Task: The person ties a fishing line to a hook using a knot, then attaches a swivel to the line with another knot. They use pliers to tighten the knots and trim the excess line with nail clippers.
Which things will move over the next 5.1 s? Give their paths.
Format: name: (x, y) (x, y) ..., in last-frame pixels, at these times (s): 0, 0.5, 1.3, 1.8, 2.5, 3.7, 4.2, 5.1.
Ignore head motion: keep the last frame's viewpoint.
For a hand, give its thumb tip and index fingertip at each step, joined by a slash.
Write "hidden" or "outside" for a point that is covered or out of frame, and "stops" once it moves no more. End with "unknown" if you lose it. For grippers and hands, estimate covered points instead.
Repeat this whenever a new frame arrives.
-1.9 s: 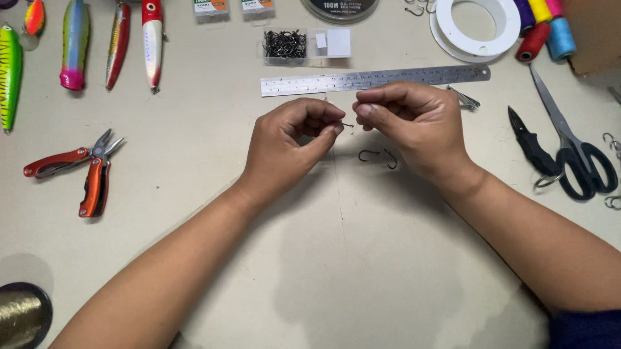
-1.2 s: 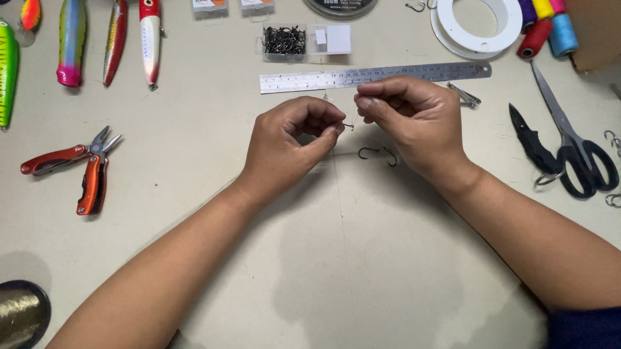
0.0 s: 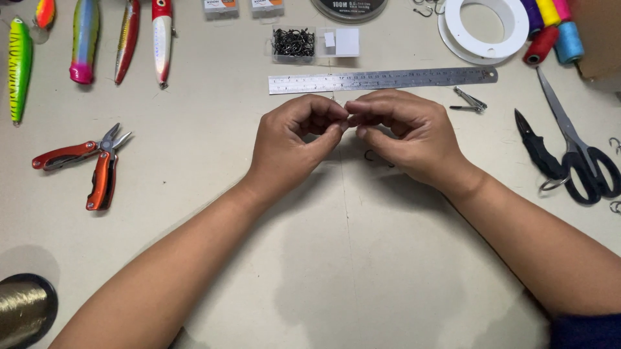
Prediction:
left hand: (340, 126)/(344, 114) (341, 123)/(344, 113) (343, 122)/(347, 111) (349, 139)/(364, 122) (344, 134)/(353, 125) (335, 119)/(336, 115) (334, 119)/(336, 120) (339, 118)/(338, 119)
right hand: (358, 131)/(352, 104) (359, 125)/(356, 102) (361, 124)/(363, 83) (359, 137)/(360, 94) (362, 137)/(359, 89) (357, 120)/(356, 107) (370, 104)/(368, 107) (359, 116)/(355, 101)

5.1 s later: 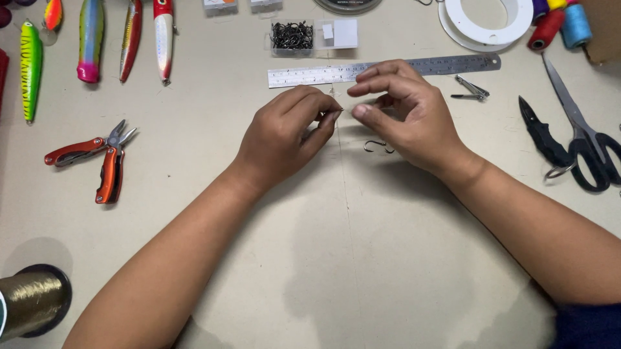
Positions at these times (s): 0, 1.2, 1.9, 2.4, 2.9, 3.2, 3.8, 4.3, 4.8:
curved dark fishing hook: (373, 144) (373, 144) (373, 144) (373, 144) (373, 144) (373, 144) (359, 144) (356, 138) (356, 138)
curved dark fishing hook: (389, 149) (389, 149) (389, 149) (389, 149) (389, 149) (389, 149) (374, 152) (372, 135) (371, 117)
right hand: (355, 109)/(351, 93) (352, 115)/(354, 116) (353, 109)/(352, 102) (345, 114)/(348, 113) (356, 101)/(356, 99) (349, 110)/(351, 108) (348, 124)/(346, 122) (341, 114)/(341, 103) (345, 106)/(348, 104)

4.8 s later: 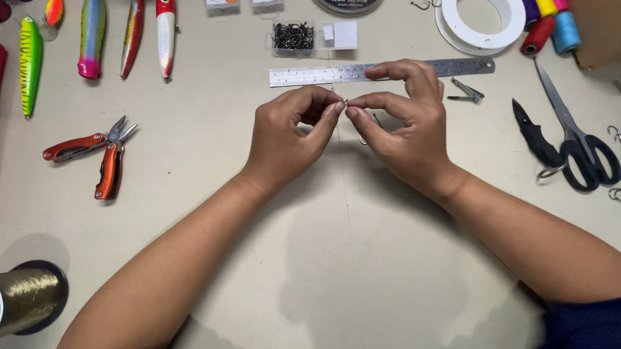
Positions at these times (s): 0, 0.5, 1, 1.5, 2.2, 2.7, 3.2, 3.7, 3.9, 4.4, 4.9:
small black fishing hook: (345, 102) (345, 104) (345, 111) (350, 118) (336, 98) (346, 105) (346, 105) (354, 117) (355, 119) (343, 104) (343, 104)
thin clear fishing line: hidden hidden hidden (348, 112) (330, 129) (344, 116) (350, 108) (355, 115) (354, 125) (349, 108) (351, 103)
left hand: (338, 106)/(338, 105) (337, 111)/(337, 109) (337, 113)/(334, 116) (334, 116)/(338, 123) (324, 102)/(329, 102) (340, 109)/(341, 106) (334, 108)/(337, 107) (344, 114)/(343, 119) (345, 116)/(344, 122) (331, 105)/(336, 106) (330, 107)/(335, 110)
right hand: (349, 108)/(352, 106) (361, 99)/(354, 113) (350, 106)/(352, 105) (351, 103)/(352, 107) (364, 101)/(358, 90) (346, 112)/(348, 101) (351, 115)/(353, 118) (359, 103)/(363, 107) (358, 106)/(359, 107) (362, 104)/(358, 99) (338, 119)/(341, 117)

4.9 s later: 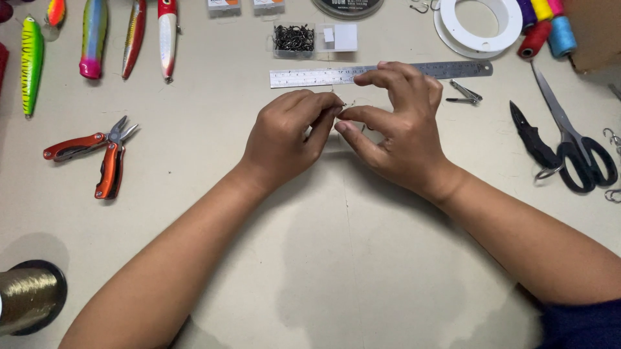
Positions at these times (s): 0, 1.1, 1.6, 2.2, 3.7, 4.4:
small black fishing hook: (343, 105) (348, 109) (345, 110) (342, 113) (352, 119) (338, 97)
thin clear fishing line: (351, 104) hidden (339, 125) hidden (354, 117) (339, 123)
left hand: (331, 108)/(335, 111) (342, 111)/(342, 110) (335, 110)/(340, 112) (331, 113)/(341, 111) (338, 116)/(342, 121) (330, 101)/(332, 102)
right hand: (339, 120)/(341, 118) (348, 113)/(350, 113) (349, 114)/(369, 102) (344, 121)/(344, 120) (355, 105)/(361, 109) (349, 113)/(345, 107)

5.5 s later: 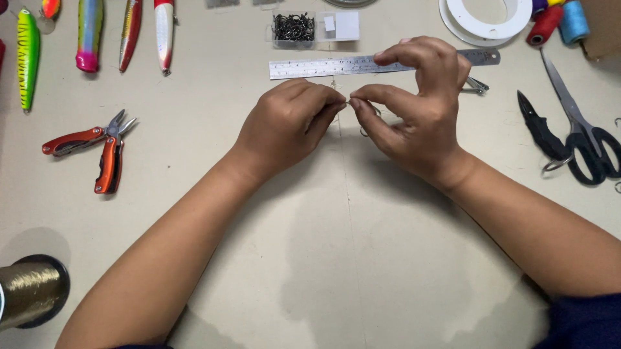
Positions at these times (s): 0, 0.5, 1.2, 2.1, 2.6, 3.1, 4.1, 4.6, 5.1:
thin clear fishing line: (349, 104) (352, 116) (335, 120) (355, 108) (341, 131) (338, 114) (347, 108) (352, 104) (354, 113)
left hand: (338, 104)/(336, 103) (341, 109)/(344, 110) (338, 95)/(340, 97) (340, 107)/(340, 109) (342, 109)/(344, 114) (333, 98)/(333, 97) (342, 101)/(344, 103) (341, 104)/(347, 99) (346, 107)/(349, 100)
right hand: (355, 90)/(358, 98) (353, 96)/(354, 98) (347, 101)/(349, 94) (364, 99)/(366, 101) (355, 99)/(352, 101) (354, 101)/(353, 95) (345, 105)/(347, 103) (355, 98)/(353, 96) (362, 93)/(359, 95)

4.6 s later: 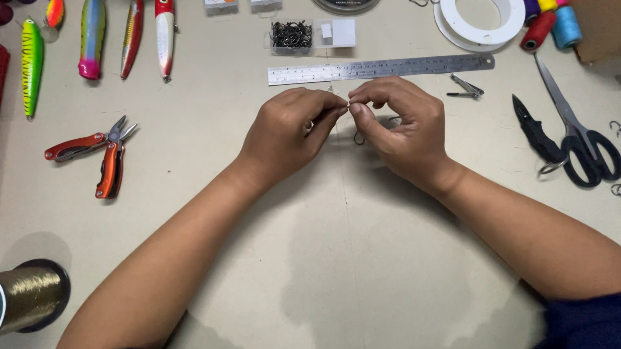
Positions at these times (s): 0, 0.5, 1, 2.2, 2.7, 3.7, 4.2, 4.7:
small black fishing hook: (347, 105) (352, 108) (352, 110) (336, 94) (343, 97) (343, 97) (348, 103) (350, 111)
thin clear fishing line: (348, 108) (350, 116) (351, 117) (346, 104) (338, 121) (341, 116) (340, 131) (349, 123)
left hand: (337, 108)/(344, 102) (343, 111)/(345, 103) (338, 110)/(348, 104) (325, 96)/(332, 90) (333, 100)/(342, 96) (332, 99)/(341, 94) (339, 104)/(346, 99) (342, 111)/(339, 112)
right hand: (352, 102)/(350, 100) (358, 97)/(355, 98) (359, 97)/(356, 99) (372, 88)/(367, 78) (348, 108)/(350, 93) (347, 111)/(346, 95) (351, 111)/(350, 106) (360, 103)/(361, 108)

